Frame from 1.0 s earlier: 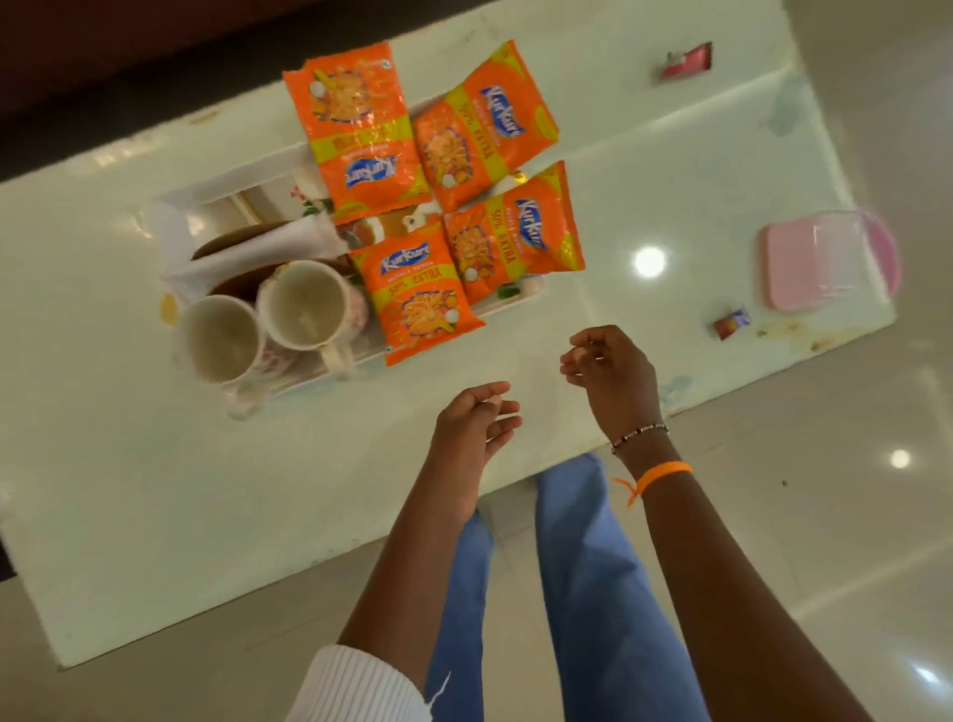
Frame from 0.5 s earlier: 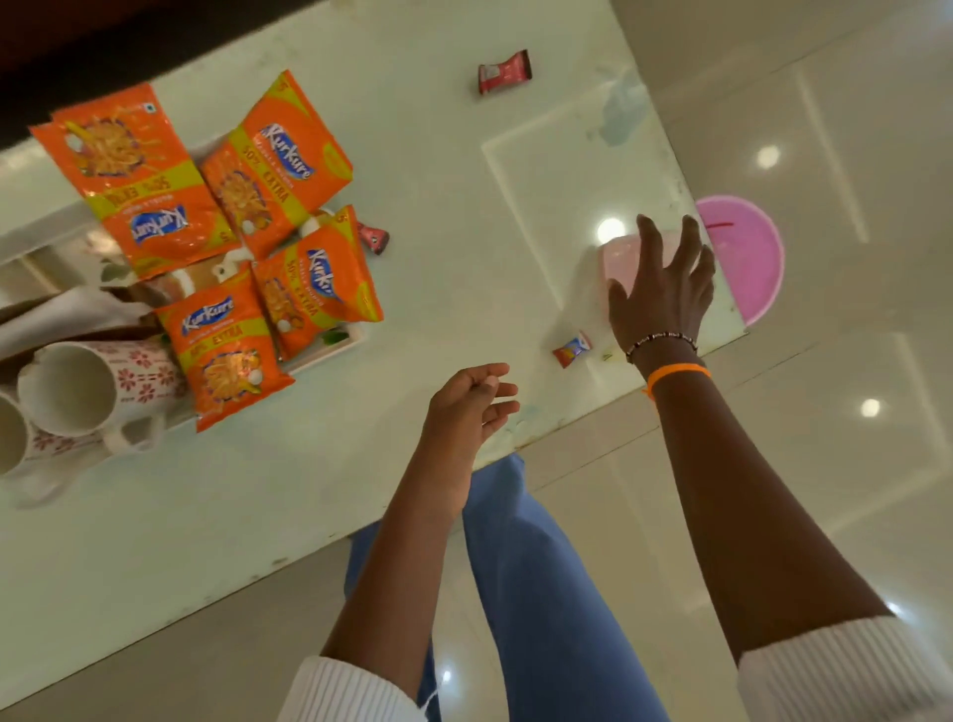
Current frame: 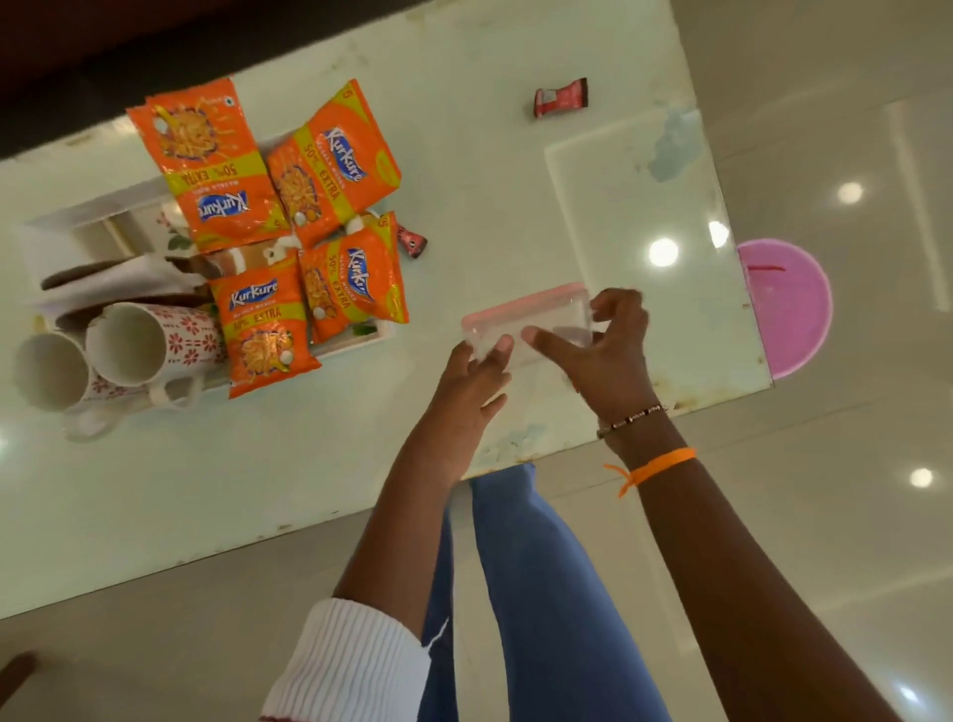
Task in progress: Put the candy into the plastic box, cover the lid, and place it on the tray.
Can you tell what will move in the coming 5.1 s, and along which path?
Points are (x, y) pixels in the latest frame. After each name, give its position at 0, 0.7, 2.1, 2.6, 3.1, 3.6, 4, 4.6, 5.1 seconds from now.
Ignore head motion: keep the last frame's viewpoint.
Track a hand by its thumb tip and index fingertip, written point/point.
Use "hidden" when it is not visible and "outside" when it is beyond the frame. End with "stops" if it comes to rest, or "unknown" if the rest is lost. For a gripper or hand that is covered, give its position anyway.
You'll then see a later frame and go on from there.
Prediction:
clear plastic box: (533, 330) (446, 414) (474, 348) (473, 336) (462, 366) (441, 417) (409, 435) (392, 433) (384, 437)
pink plastic lid: (524, 305) (484, 339) (504, 319) (504, 319) (504, 319) (504, 319) (498, 319) (506, 316) (426, 392)
red wrapped candy: (411, 241) (411, 241) (491, 338) (490, 328) (478, 352) (458, 393) (437, 397) (422, 405) hidden
red wrapped candy: (561, 98) (561, 98) (561, 98) (544, 178) (474, 370) (449, 417) (424, 425) (411, 430) hidden
blue and brown wrapped candy: (585, 377) (585, 377) (585, 377) (585, 377) (585, 377) (536, 370) (418, 446) (413, 455) hidden
left hand: (507, 345)/(503, 333) (461, 424)/(437, 359) (499, 391)/(445, 320) (500, 378)/(446, 309) (486, 404)/(433, 333) (457, 455)/(411, 377) (430, 468)/(385, 389) (401, 463)/(362, 399) (401, 456)/(371, 378)
right hand: (525, 332)/(588, 301) (513, 314)/(518, 358) (524, 213)/(515, 197) (553, 177)/(531, 171) (583, 343)/(571, 317) (512, 369)/(524, 360) (501, 345)/(502, 310) (525, 331)/(512, 313) (438, 454)/(435, 369)

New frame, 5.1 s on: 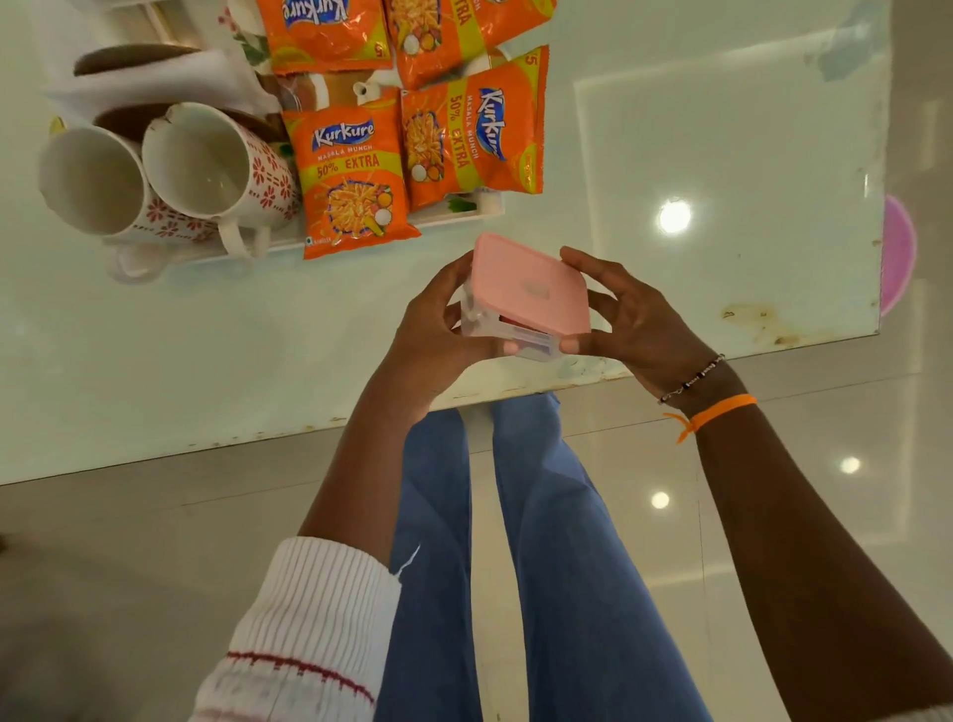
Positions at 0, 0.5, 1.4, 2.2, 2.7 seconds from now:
clear plastic box: (509, 319) (475, 322) (215, 305) outside (126, 4)
pink plastic lid: (532, 284) (497, 301) (237, 301) outside outside
left hand: (519, 345)/(486, 254) (472, 347)/(461, 259) (97, 240)/(169, 282) (42, 23)/(77, 7) outside
right hand: (556, 349)/(561, 254) (521, 365)/(518, 273) (258, 212)/(259, 280) outside outside

